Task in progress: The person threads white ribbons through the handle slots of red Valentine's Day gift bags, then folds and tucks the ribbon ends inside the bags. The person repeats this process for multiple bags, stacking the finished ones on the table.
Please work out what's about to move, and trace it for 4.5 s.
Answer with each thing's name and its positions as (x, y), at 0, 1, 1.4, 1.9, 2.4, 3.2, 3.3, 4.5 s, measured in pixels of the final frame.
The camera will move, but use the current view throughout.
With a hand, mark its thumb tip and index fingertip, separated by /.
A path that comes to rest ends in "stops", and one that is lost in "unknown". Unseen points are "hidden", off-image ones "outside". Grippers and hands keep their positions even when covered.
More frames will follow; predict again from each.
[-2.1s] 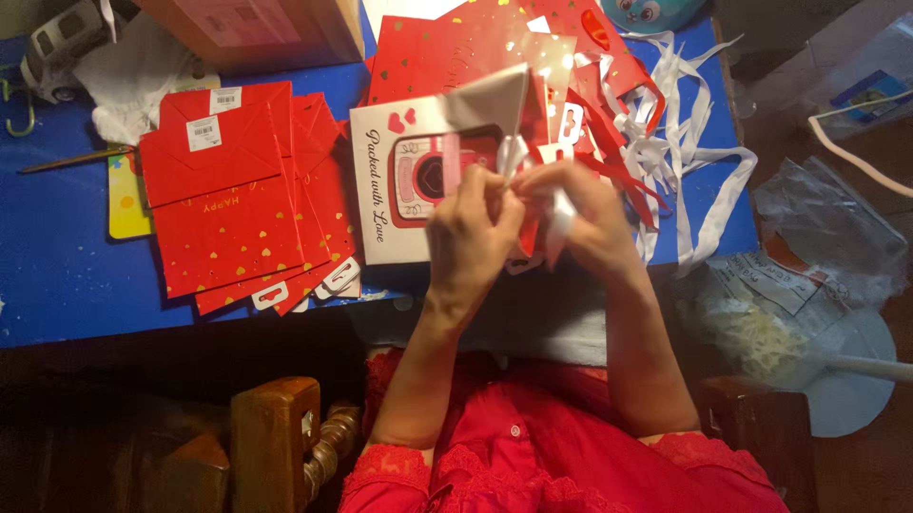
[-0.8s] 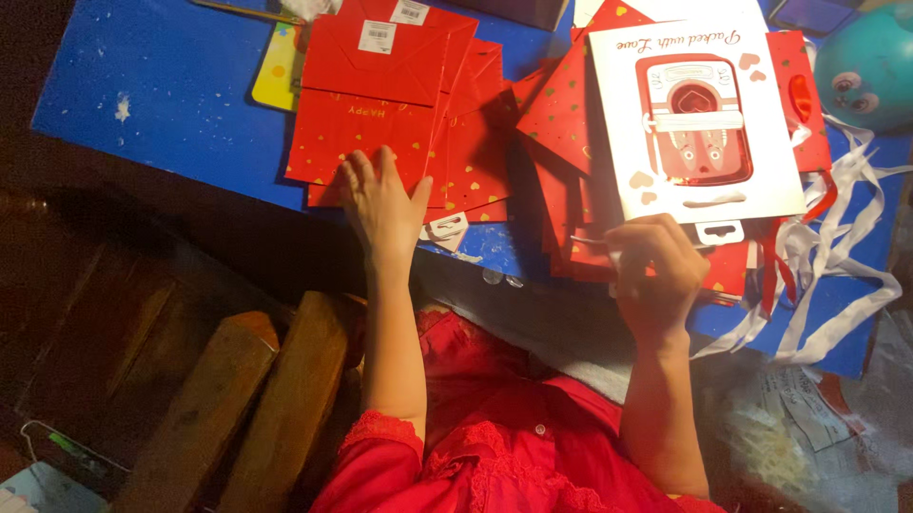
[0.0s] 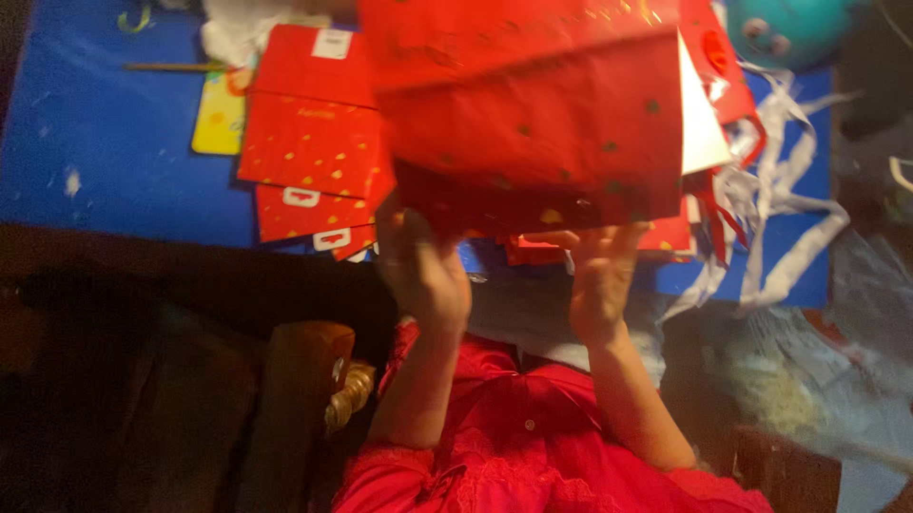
red Valentine's gift bag: (528, 107) (682, 131) (667, 127) (667, 140) (654, 145) (646, 141) (640, 136) (637, 137)
white ribbon: hidden hidden hidden (705, 291) (705, 291) (760, 266) (708, 205) hidden
left hand: (408, 214)/(406, 189) (653, 198)/(650, 190) (645, 204)/(639, 197) (642, 199)/(639, 196) (631, 197)/(628, 196) (631, 199)/(629, 194) (629, 199)/(630, 197) (626, 217)/(626, 213)
right hand: (597, 259)/(612, 205) (784, 186)/(783, 169) (792, 160)/(790, 138) (744, 216)/(755, 204) (754, 251)/(756, 241) (750, 261)/(751, 248) (707, 217)/(709, 200) (649, 223)/(642, 219)

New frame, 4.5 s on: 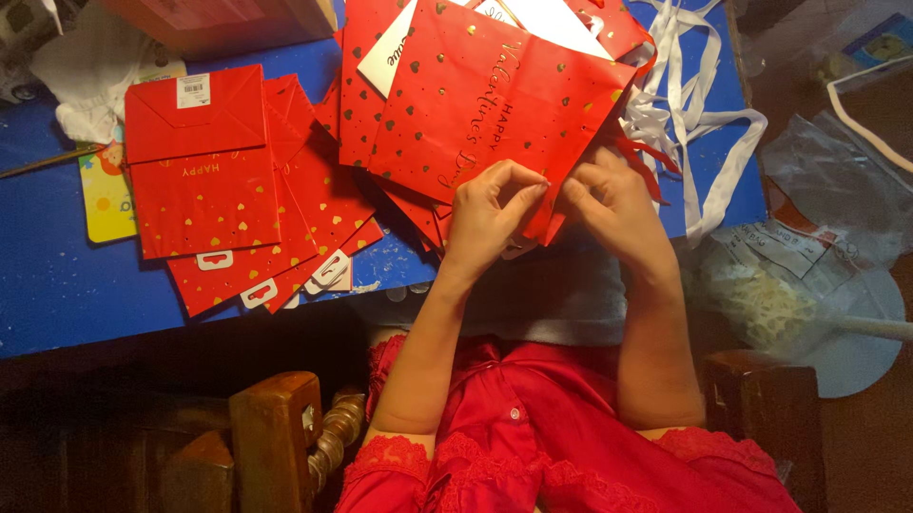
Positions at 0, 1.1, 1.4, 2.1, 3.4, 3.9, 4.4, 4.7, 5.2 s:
red Valentine's gift bag: (492, 117) (478, 111) (455, 142) stops
white ribbon: hidden (523, 195) (509, 160) (522, 183) (446, 152) (446, 142) (435, 148) (432, 154) (413, 182)
left hand: (539, 188)/(538, 183) (496, 192)/(498, 185) (479, 146)/(483, 139) (531, 188)/(537, 143) (499, 164)/(507, 155) (503, 169)/(508, 161) (475, 157)/(484, 150) (451, 154)/(460, 143) (320, 175)/(322, 163)
right hand: (566, 187)/(559, 184) (555, 191)/(563, 174) (544, 157)/(541, 170) (543, 161)/(535, 171) (543, 164)/(545, 181) (542, 165)/(540, 177) (538, 169)/(551, 186) (539, 168)/(537, 174) (546, 162)/(534, 162)

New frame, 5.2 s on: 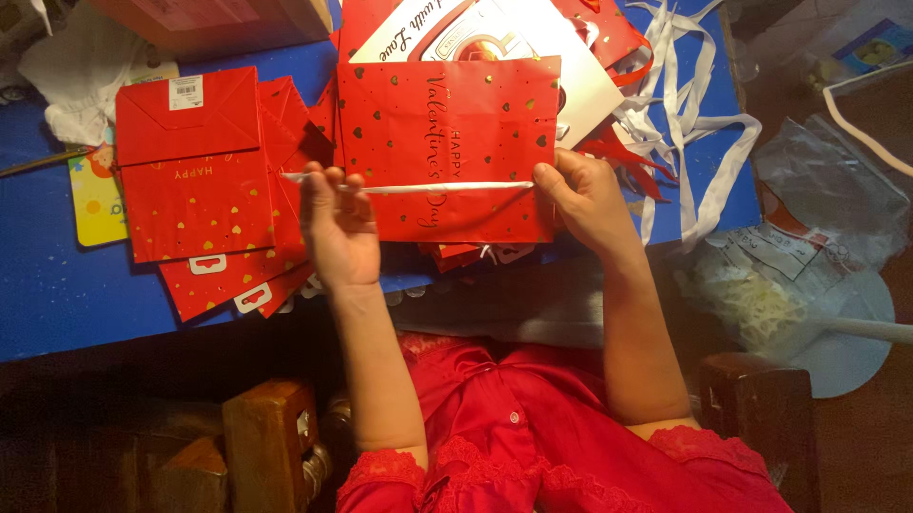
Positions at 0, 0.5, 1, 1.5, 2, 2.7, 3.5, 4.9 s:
white ribbon: (407, 187) (396, 219) (504, 218) (514, 213) (495, 224) (486, 224) (486, 210) (485, 135)
left hand: (313, 180)/(315, 168) (265, 168)/(252, 138) (526, 134)/(523, 110) (528, 141)/(529, 125) (519, 132)/(512, 136) (512, 150)/(513, 148) (507, 150)/(507, 152) (469, 151)/(456, 116)
right hand: (540, 168)/(528, 167) (541, 167)/(529, 166) (538, 175)/(560, 109) (538, 175)/(557, 107) (549, 148)/(527, 124) (569, 108)/(560, 117) (575, 100)/(570, 98) (600, 98)/(577, 103)

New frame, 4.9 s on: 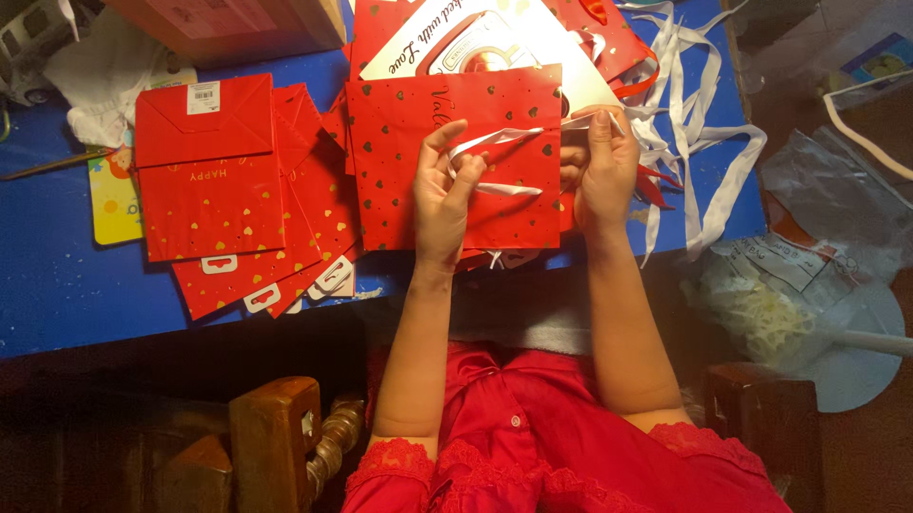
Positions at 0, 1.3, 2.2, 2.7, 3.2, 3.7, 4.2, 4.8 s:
red Valentine's gift bag: (456, 160) (455, 161) (456, 162) (455, 161) (453, 160) (454, 161) (435, 154) (414, 172)
white ribbon: (492, 143) (493, 148) (514, 151) (530, 143) (529, 156) (583, 130) (506, 200) (441, 182)
left hand: (476, 158)/(464, 124) (495, 168)/(491, 142) (510, 170)/(500, 144) (521, 179)/(509, 149) (531, 181)/(519, 149) (555, 186)/(518, 123) (483, 190)/(486, 160) (414, 225)/(428, 191)
right hand: (606, 108)/(583, 113) (544, 135)/(540, 117) (579, 107)/(576, 108) (627, 106)/(616, 97) (648, 114)/(636, 100) (680, 141)/(668, 116) (545, 193)/(507, 182) (553, 232)/(563, 200)

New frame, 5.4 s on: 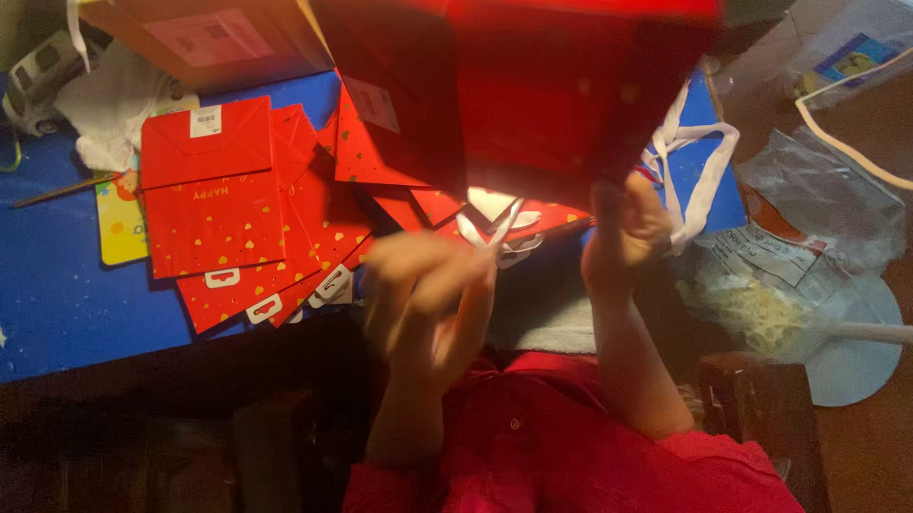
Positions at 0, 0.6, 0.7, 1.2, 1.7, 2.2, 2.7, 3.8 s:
red Valentine's gift bag: (514, 86) (475, 153) (476, 153) (479, 148) stops
white ribbon: (638, 210) (638, 210) (643, 201) (556, 168) (523, 196) (518, 235) (587, 222) (597, 192)
left hand: (491, 265)/(486, 257) (565, 213)/(521, 155) (567, 214)/(523, 156) (555, 217)/(553, 204) (553, 227)/(558, 200) (460, 183)/(473, 164) (593, 232)/(592, 167) (565, 202)/(535, 141)
right hand: (601, 177)/(595, 174) (656, 160)/(673, 151) (649, 161)/(668, 155) (553, 222)/(546, 197) (559, 226)/(562, 223) (570, 271)/(570, 266) (587, 244)/(583, 228) (576, 184)/(580, 178)

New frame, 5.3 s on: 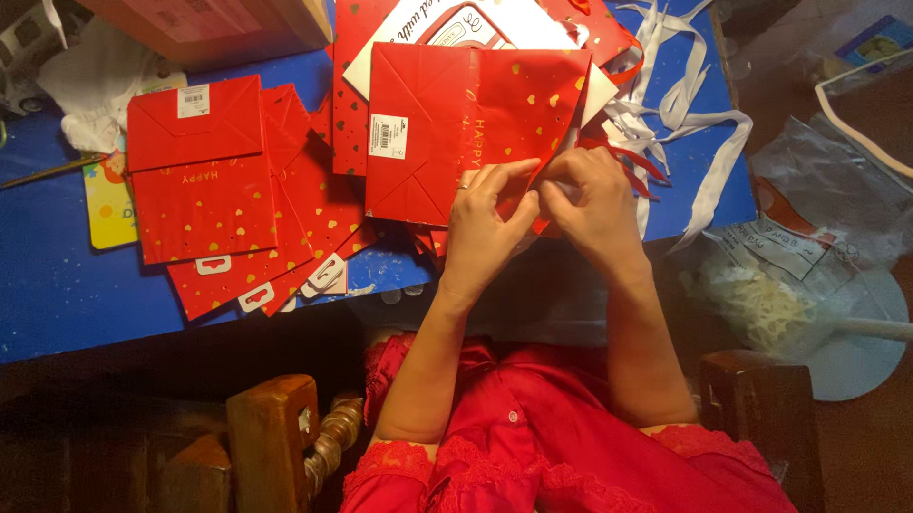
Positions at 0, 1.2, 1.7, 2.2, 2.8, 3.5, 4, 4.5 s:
white ribbon: hidden (525, 172) (521, 168) (523, 168) (485, 172) (490, 178) (517, 218) (530, 220)
left hand: (534, 196)/(534, 161) (509, 169)/(506, 164) (519, 175)/(516, 153) (541, 186)/(531, 181) (471, 156)/(483, 157) (484, 178)/(485, 161) (532, 194)/(529, 164) (525, 199)/(523, 179)

